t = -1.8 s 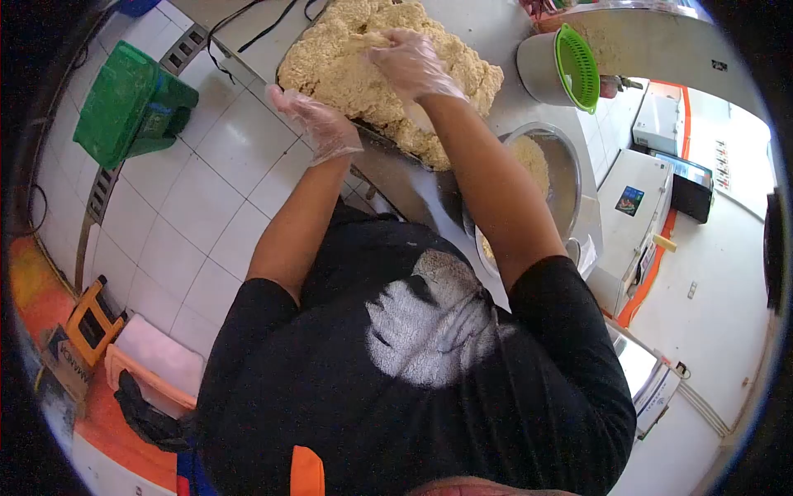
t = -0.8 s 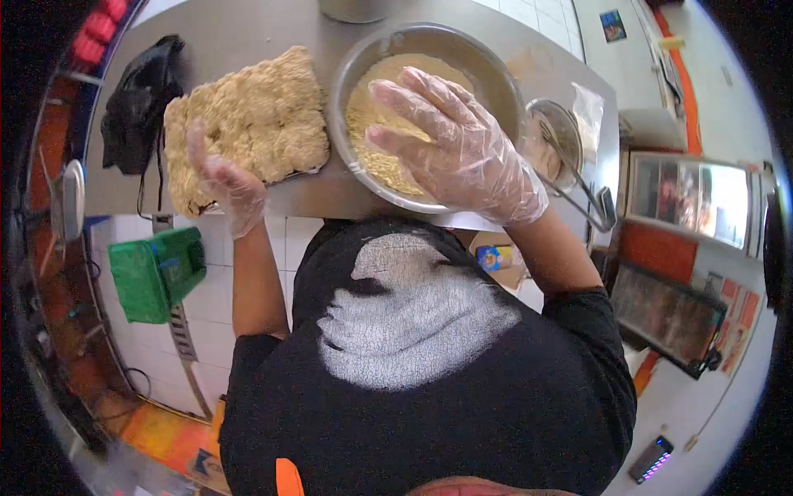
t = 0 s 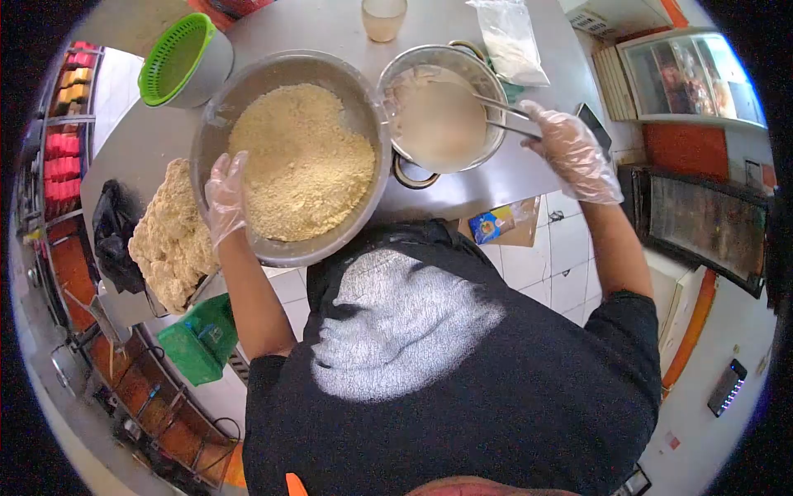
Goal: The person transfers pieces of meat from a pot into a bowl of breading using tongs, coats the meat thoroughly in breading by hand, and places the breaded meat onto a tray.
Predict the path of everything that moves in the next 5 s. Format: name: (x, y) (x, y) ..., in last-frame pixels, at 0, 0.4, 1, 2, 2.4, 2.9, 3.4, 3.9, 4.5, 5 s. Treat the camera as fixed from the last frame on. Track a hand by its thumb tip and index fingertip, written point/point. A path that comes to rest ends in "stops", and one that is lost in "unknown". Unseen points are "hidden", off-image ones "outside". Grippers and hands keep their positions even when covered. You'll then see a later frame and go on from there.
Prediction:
metal tongs with black grips: (496, 114) (464, 104) (486, 96) (471, 94) (478, 83) (474, 130) (485, 111) (509, 98) (514, 111) (472, 93)
large steel bowl of breading: (292, 159) (294, 154) (292, 156) (294, 153) (293, 156) (293, 155) (294, 152) (291, 146) (291, 146) (273, 157)
piece of meat: hidden hidden hidden (417, 91) (412, 70) (405, 124) (418, 92) (453, 63) (459, 75) (390, 62)
left hand: (243, 157)/(227, 156) (249, 160)/(233, 163) (250, 167)/(236, 168) (248, 168)/(234, 169) (251, 174)/(237, 173) (251, 175)/(238, 173) (244, 177)/(230, 174) (331, 211)/(327, 210) (329, 167)/(319, 179) (204, 182)/(210, 174)
right hand: (532, 135)/(526, 104) (498, 110)/(497, 102) (536, 130)/(529, 114) (511, 98)/(502, 90) (536, 110)/(525, 91) (538, 150)/(527, 134) (541, 149)/(534, 124) (546, 145)/(544, 121) (543, 159)/(543, 138) (506, 146)/(499, 114)

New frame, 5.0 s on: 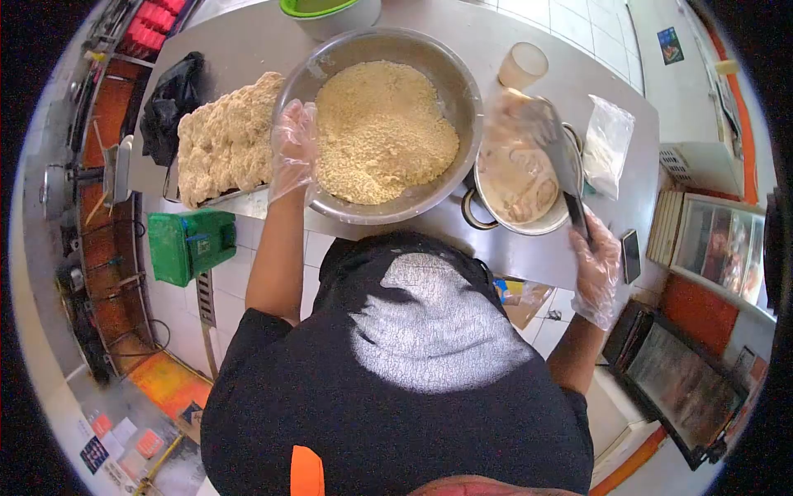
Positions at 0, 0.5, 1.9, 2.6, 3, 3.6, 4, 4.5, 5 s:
metal tongs with black grips: (565, 176) (564, 174) (540, 203) stops
large steel bowl of breading: (378, 126) (373, 124) (373, 125) (371, 126) (373, 127) (371, 126) (363, 128) (354, 132) (360, 133)
piece of meat: (514, 112) (369, 116) hidden hidden hidden hidden (374, 112) (290, 122) hidden
left hand: (298, 108)/(305, 104) (286, 120)/(289, 112) (305, 113)/(327, 113) (326, 209)/(312, 196) (331, 218)/(316, 200) (330, 213)/(315, 201) (324, 214)/(311, 201) (308, 193)/(297, 187) (314, 201)/(304, 189)
right hand: (569, 233)/(576, 205) (571, 227)/(587, 194) (399, 127)/(397, 123) (347, 103)/(352, 114) (341, 140)/(345, 147) (367, 93)/(372, 99) (376, 118)/(387, 102) (333, 132)/(339, 105) (378, 120)/(383, 115)

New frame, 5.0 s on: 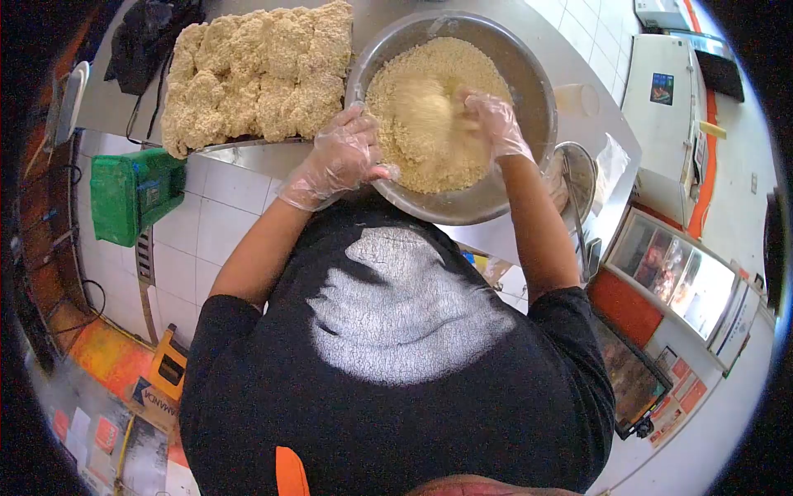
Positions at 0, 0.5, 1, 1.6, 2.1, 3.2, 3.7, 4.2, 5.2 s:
piece of meat: hidden hidden hidden (421, 81) (419, 101) (483, 101) (331, 26) (230, 67) hidden
left hand: (389, 177)/(369, 158) (390, 173)/(370, 151) (386, 170)/(371, 149) (261, 178)/(262, 161) (219, 144)/(220, 141) (176, 140)/(186, 132) (171, 146)/(179, 111) (189, 142)/(191, 110) (198, 151)/(188, 131)
right hand: (464, 107)/(461, 100) (400, 139)/(401, 138) (400, 85)/(401, 89) (428, 106)/(421, 86) (424, 115)/(419, 94) (509, 101)/(519, 69) (351, 15)/outside (237, 43)/(236, 20) (432, 143)/(436, 131)

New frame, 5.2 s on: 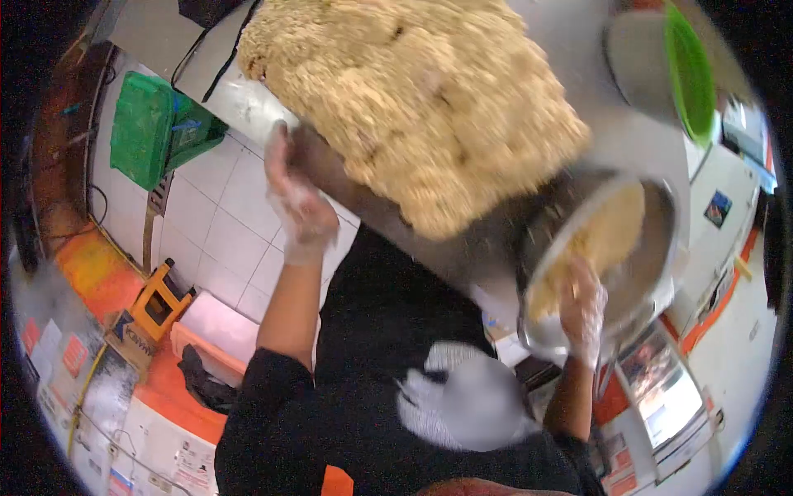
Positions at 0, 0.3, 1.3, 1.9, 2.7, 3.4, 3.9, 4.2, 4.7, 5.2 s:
large steel bowl of breading: (600, 258) (600, 258) (600, 258) (594, 259) (573, 238) (557, 257) (599, 276) (608, 293) (564, 225) (567, 251)
left hand: (302, 203)/(275, 130) (306, 191)/(283, 138) (322, 193)/(274, 138) (554, 272)/(538, 248) (498, 275)/(489, 243) (491, 275)/(486, 246) (539, 282)/(540, 247) (593, 296)/(609, 265) (569, 213)/(563, 175) (553, 269)/(535, 239)
right hand: (567, 279)/(574, 263) (555, 297)/(570, 267) (561, 289)/(567, 264) (604, 270)/(622, 250) (654, 347)/(635, 325) (614, 369)/(623, 327) (619, 294)/(624, 273) (638, 353)/(650, 342) (617, 386)/(626, 381) (615, 375)/(618, 366)

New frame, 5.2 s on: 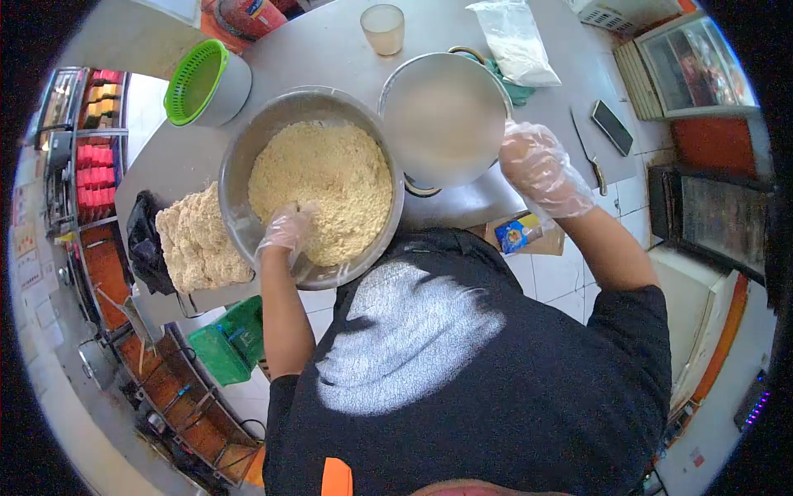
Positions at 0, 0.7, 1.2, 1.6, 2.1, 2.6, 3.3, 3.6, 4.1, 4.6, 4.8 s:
metal tongs with black grips: (504, 134) (513, 99) (514, 117) (509, 130) (528, 119) (449, 132) (463, 141) stops
piece of meat: hidden (414, 82) (434, 89) (436, 95) (464, 80) (356, 120) (303, 183) (303, 183) (303, 183) hidden hidden
left hand: (311, 207)/(295, 212) (279, 207)/(266, 208) (279, 215)/(264, 212) (358, 255)/(357, 251) (321, 219)/(318, 224) (246, 214)/(240, 212) (240, 211)/(235, 213) (243, 191)/(262, 195) (235, 190)/(259, 187) (242, 227)/(252, 219) (248, 244)/(253, 233)
right hand: (505, 138)/(496, 130) (546, 138)/(535, 114) (545, 153)/(540, 130) (549, 173)/(544, 147) (560, 174)/(564, 149) (492, 191)/(486, 155) (439, 170)/(441, 122) (331, 157)/(342, 158) (288, 152)/(298, 150) (292, 192)/(298, 195) (307, 209)/(311, 208)

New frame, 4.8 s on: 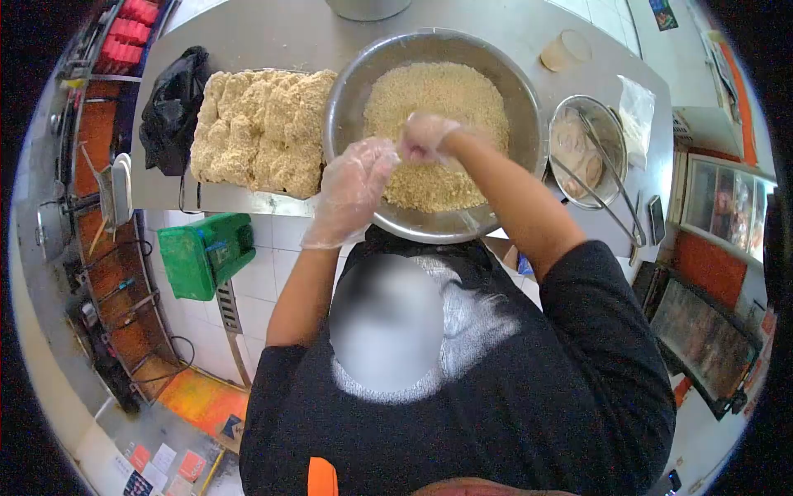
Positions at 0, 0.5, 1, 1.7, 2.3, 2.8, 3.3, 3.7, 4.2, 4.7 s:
piece of meat: hidden hidden (441, 129) (393, 135) hidden hidden hidden (400, 114) (416, 152) (429, 100)
left hand: (387, 159)/(388, 149) (402, 194)/(392, 178) (399, 195)/(391, 183) (398, 193)/(391, 182) (394, 195)/(389, 186) (394, 197)/(386, 185) (384, 187)/(380, 179) (303, 213)/(315, 203) (216, 236)/(238, 216) (221, 224)/(241, 204)
right hand: (418, 154)/(422, 155) (416, 141)/(419, 148) (439, 124)/(449, 113) (429, 149)/(419, 121) (428, 109)/(424, 107) (384, 128)/(382, 138) (405, 173)/(413, 181) (409, 128)/(411, 120) (424, 147)/(421, 121) (441, 90)/(448, 65)

